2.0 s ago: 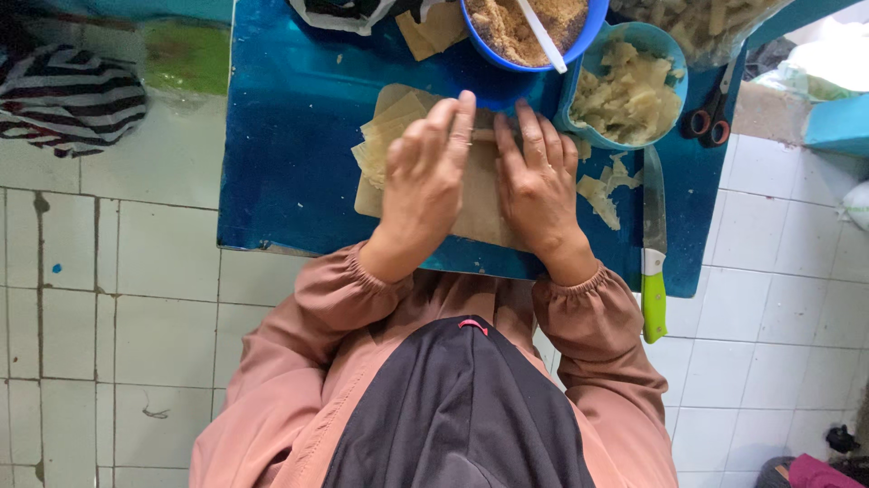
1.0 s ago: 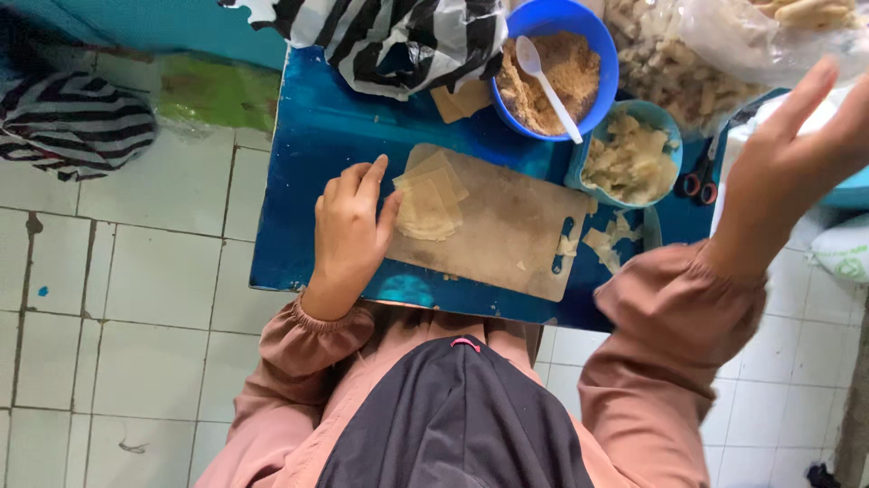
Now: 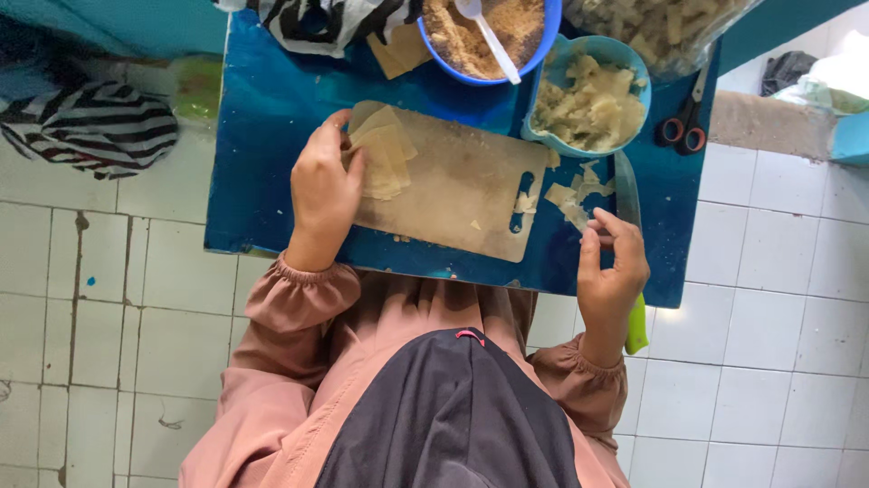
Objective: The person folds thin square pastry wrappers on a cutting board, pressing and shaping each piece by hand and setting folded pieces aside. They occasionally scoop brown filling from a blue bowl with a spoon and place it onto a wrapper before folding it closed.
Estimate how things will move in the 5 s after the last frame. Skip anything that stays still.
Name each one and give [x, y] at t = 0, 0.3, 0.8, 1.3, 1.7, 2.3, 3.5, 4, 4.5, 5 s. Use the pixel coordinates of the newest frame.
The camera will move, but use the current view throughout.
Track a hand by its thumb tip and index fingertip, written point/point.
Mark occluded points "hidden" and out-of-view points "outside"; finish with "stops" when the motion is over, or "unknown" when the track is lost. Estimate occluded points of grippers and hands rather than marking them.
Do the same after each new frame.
stack of thin pastry wrappers: [380, 153] [437, 157] [435, 181] [435, 179] [428, 188] [435, 184] [436, 181] [440, 178] [444, 183] [416, 172]
left hand: [363, 146]/[351, 118] [421, 167]/[423, 146] [426, 174]/[426, 153] [439, 177]/[435, 157] [425, 183]/[427, 164] [424, 190]/[430, 169] [419, 177]/[421, 169] [420, 178]/[421, 172] [425, 173]/[414, 154] [397, 163]/[388, 155]
right hand: [589, 228]/[598, 210] [558, 172]/[570, 138] [541, 140]/[557, 147] [556, 147]/[574, 134] [499, 195]/[450, 164] [507, 186]/[472, 160] [500, 175]/[462, 146] [561, 158]/[543, 125] [485, 218]/[469, 197] [433, 224]/[409, 196]

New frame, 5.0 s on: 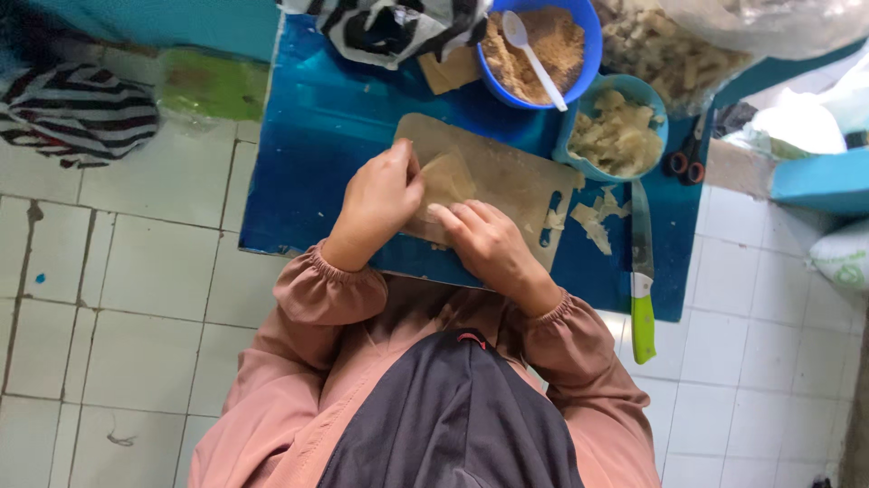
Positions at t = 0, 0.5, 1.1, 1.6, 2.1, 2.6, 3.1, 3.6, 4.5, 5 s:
stack of thin pastry wrappers: [445, 184] [427, 173] [417, 165] stops
single thin pastry wrapper: hidden [437, 211] [488, 222] [495, 224] [492, 222] [484, 221] [483, 220] [488, 221] [485, 227] [485, 219]
white plastic spoon: [534, 60] [534, 60] [534, 60] [552, 56] [584, 40] [597, 98] [520, 248] [536, 216] [539, 68] [539, 68]
left hand: [421, 175]/[413, 166] [406, 160]/[403, 147] [461, 217]/[455, 208] [474, 219]/[470, 206] [470, 221]/[471, 208] [459, 221]/[461, 204] [458, 220]/[460, 201] [468, 226]/[469, 210] [475, 230]/[469, 227] [474, 233]/[479, 205]
right hand: [454, 235]/[438, 207] [465, 236]/[449, 213] [559, 128]/[580, 108] [581, 52]/[578, 49] [615, 25]/[591, 33] [627, 95]/[605, 98] [529, 263]/[524, 252] [538, 233]/[557, 229] [506, 241]/[515, 240] [494, 231]/[498, 218]

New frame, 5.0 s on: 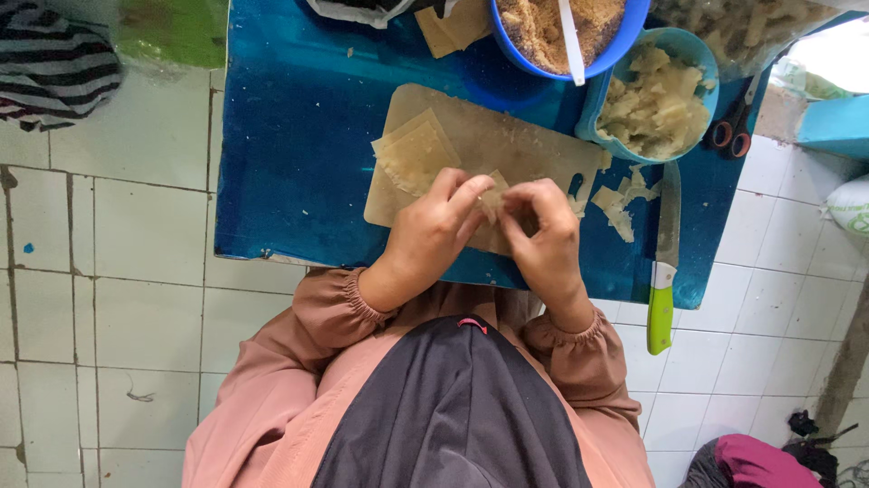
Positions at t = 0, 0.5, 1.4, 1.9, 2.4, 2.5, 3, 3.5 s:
single thin pastry wrapper: [493, 198] [493, 201] [489, 195] [489, 193] [489, 184] [489, 182] [497, 161] outside
left hand: [481, 214]/[487, 184] [476, 219]/[482, 212] [472, 206]/[467, 199] [470, 204]/[467, 195] [478, 180]/[473, 163] [473, 182]/[475, 160] [384, 181]/[377, 154] [396, 185]/[387, 154]
right hand: [503, 210]/[508, 197] [498, 223]/[497, 209] [495, 210]/[500, 207] [496, 208]/[501, 198] [491, 199]/[498, 189] [493, 192]/[499, 185] [501, 175]/[508, 153] outside

